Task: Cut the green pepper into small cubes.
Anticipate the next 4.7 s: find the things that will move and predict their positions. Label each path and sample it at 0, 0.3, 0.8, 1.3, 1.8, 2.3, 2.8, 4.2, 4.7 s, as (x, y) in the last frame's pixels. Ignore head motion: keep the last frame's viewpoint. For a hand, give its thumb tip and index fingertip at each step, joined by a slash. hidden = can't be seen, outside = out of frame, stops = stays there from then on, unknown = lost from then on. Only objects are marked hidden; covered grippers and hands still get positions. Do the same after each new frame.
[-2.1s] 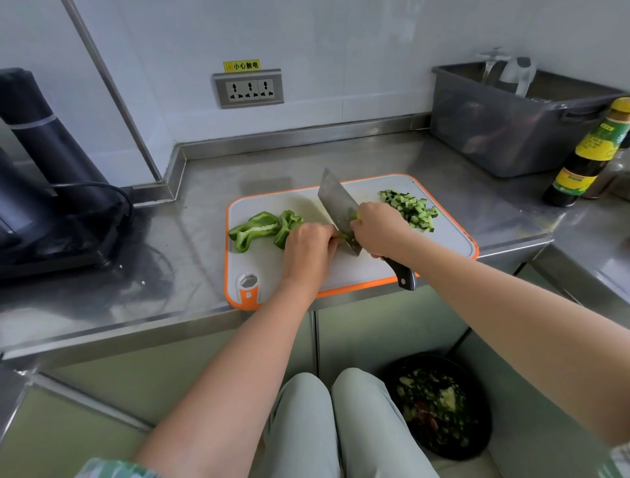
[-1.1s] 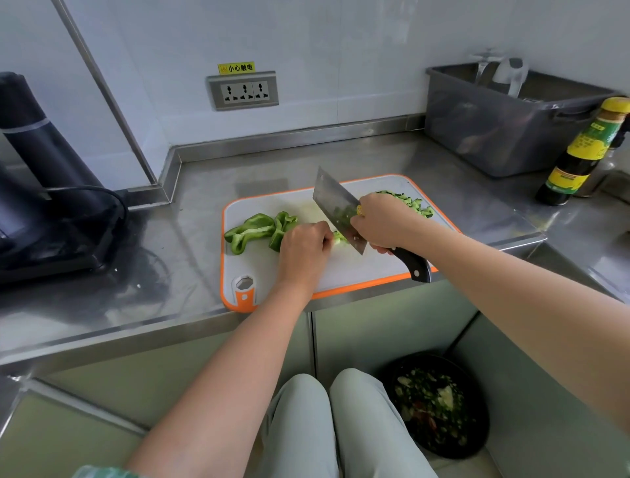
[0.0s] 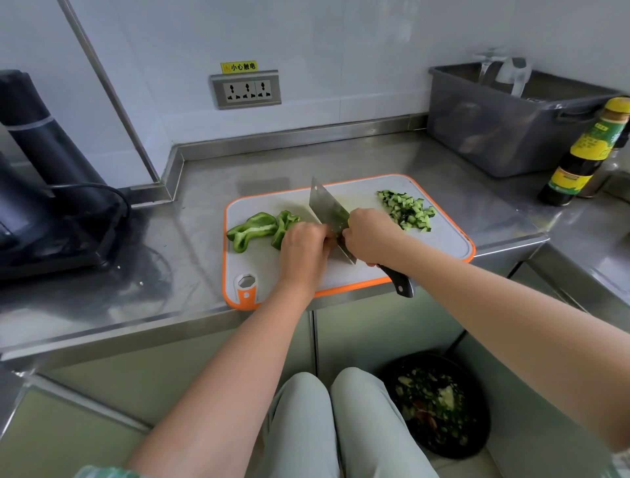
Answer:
cleaver with black handle: (345, 231) (356, 225) (367, 221) (366, 214) (363, 225) (365, 219) (359, 220) (349, 226) (354, 227)
bunch of green pepper strips: (332, 238) (337, 236) (345, 233) (346, 233) (345, 235) (345, 233) (347, 236) hidden hidden
left hand: (325, 241)/(325, 247) (325, 243)/(329, 244) (341, 242)/(339, 234) (329, 241)/(335, 247) (331, 244)/(336, 247) (329, 241)/(334, 245) (333, 239)/(334, 245) (328, 242)/(333, 246) (326, 241)/(332, 242)
right hand: (357, 233)/(361, 240) (368, 226)/(371, 232) (378, 221)/(382, 231) (382, 221)/(381, 224) (374, 227)/(378, 240) (377, 223)/(378, 230) (365, 222)/(369, 228) (358, 226)/(361, 234) (365, 227)/(371, 241)

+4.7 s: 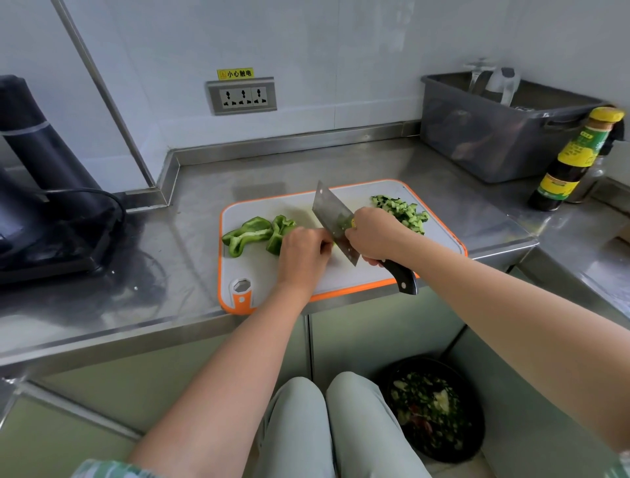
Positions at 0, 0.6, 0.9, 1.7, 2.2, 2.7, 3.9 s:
cleaver with black handle: (348, 232) (345, 227) (352, 229) (337, 229) (353, 220) (350, 237) (313, 253)
bunch of green pepper strips: hidden hidden hidden hidden (333, 243) hidden (381, 248)
green pepper chunk: (280, 234) (280, 234) (280, 234) (280, 234) (280, 234) (280, 234) (254, 218)
left hand: (321, 245)/(328, 247) (322, 246)/(329, 249) (320, 244)/(324, 244) (319, 248)/(326, 255) (312, 243)/(320, 230) (293, 250)/(273, 234) (250, 221)/(244, 221)
right hand: (359, 232)/(365, 246) (357, 229)/(359, 237) (360, 224)/(365, 236) (346, 236)/(350, 242) (363, 225)/(366, 243) (360, 239)/(363, 250) (323, 258)/(323, 268)

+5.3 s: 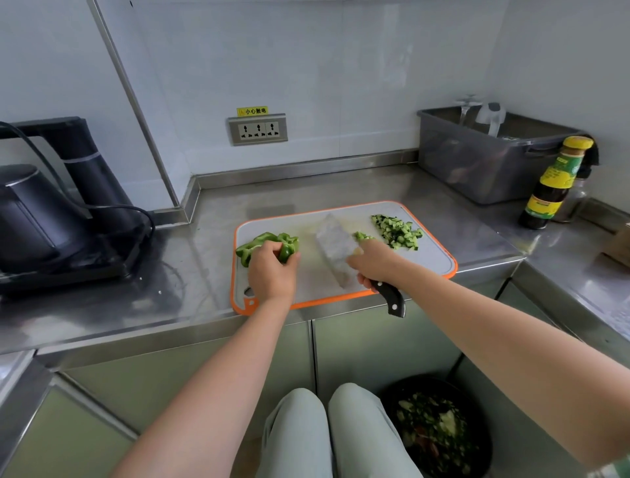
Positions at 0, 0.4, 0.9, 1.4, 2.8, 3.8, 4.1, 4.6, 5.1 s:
cleaver with black handle: (348, 258) (360, 226) (339, 243) (341, 244) (329, 232) (328, 230) (332, 232) stops
left hand: (298, 252)/(284, 248) (320, 225)/(319, 234) (327, 227)/(335, 238) (328, 227)/(334, 240) (318, 214)/(316, 229) (316, 211)/(314, 229) (319, 213)/(319, 231) stops
right hand: (358, 261)/(359, 269) (363, 236)/(368, 235) (349, 221)/(342, 209) (355, 225)/(354, 216) (402, 225)/(390, 224) (398, 221)/(386, 217) (357, 240)/(365, 237) (402, 226)/(392, 224) (365, 239)/(359, 238)

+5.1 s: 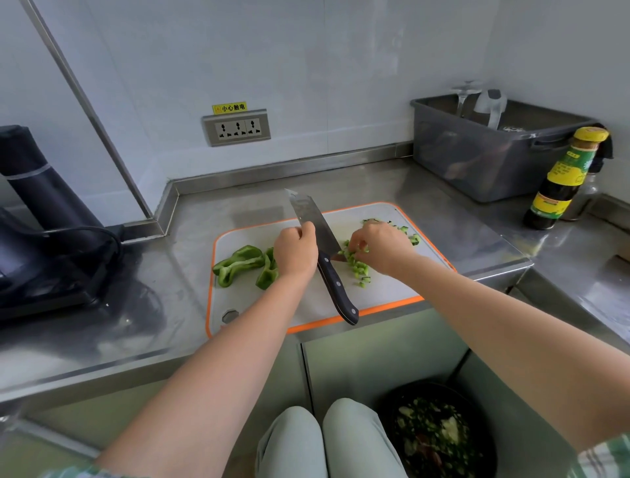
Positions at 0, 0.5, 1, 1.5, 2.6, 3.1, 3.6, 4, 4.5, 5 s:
cleaver with black handle: (321, 247) (322, 248) (326, 248) (316, 243) (325, 250) (328, 253) (332, 250) (336, 245) (334, 247) (327, 248)
left hand: (304, 225)/(305, 247) (305, 226)/(305, 246) (312, 224)/(309, 245) (298, 222)/(299, 242) (307, 225)/(310, 248) (309, 226)/(311, 250) (315, 222)/(316, 246) (320, 220)/(323, 244) (316, 221)/(315, 242) (308, 222)/(308, 247)
right hand: (356, 249)/(349, 247) (363, 234)/(363, 237) (342, 243)/(352, 246) (366, 245)/(358, 242) (381, 242)/(374, 242) (369, 279)/(373, 280) (400, 235)/(389, 234) (383, 232)/(374, 231) (378, 237)/(376, 238) (370, 241)/(356, 237)

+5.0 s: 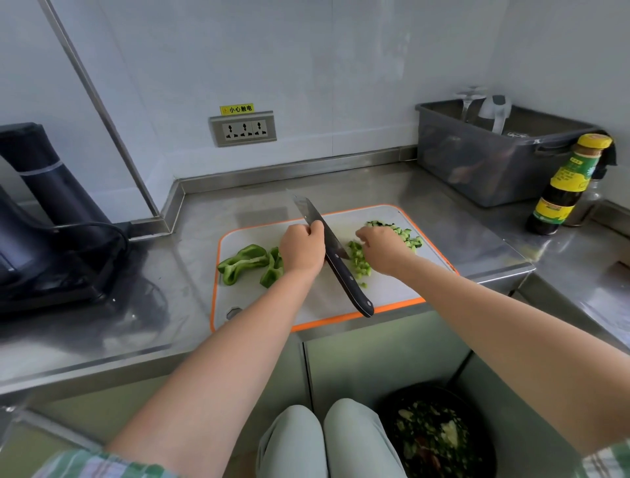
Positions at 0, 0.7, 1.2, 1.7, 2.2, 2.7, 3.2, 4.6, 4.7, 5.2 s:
cleaver with black handle: (331, 248) (327, 225) (332, 261) (332, 261) (330, 249) (331, 268) (334, 268) (328, 269) (323, 267) (319, 267)
green pepper chunk: (273, 267) (273, 267) (275, 269) (307, 275) (300, 270) stops
left hand: (313, 222)/(312, 247) (318, 212)/(325, 236) (285, 280)/(271, 279) (317, 281)/(308, 263) (320, 280)/(306, 269) (319, 281)/(306, 271) (318, 279)/(308, 268) (311, 277)/(307, 275) stops
right hand: (373, 242)/(359, 238) (337, 239)/(336, 242) (341, 266)/(343, 269) (343, 270)/(343, 272) (349, 249)/(348, 259) (348, 277)/(347, 285) (348, 268)/(349, 283) (343, 274)/(343, 288) (337, 276)/(337, 288) (333, 278)/(330, 287)

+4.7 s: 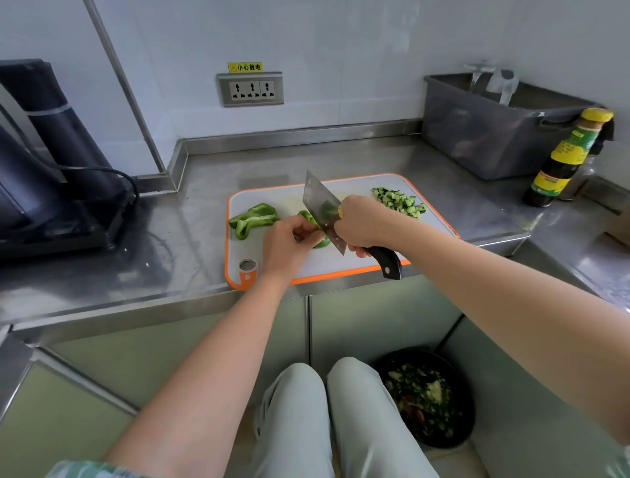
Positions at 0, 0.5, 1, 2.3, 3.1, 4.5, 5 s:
right hand: (351, 230)/(351, 241) (346, 233)/(342, 241) (337, 232)/(336, 237) (357, 223)/(353, 233) (354, 226)/(352, 237) (342, 238)/(340, 247) (342, 225)/(341, 229)

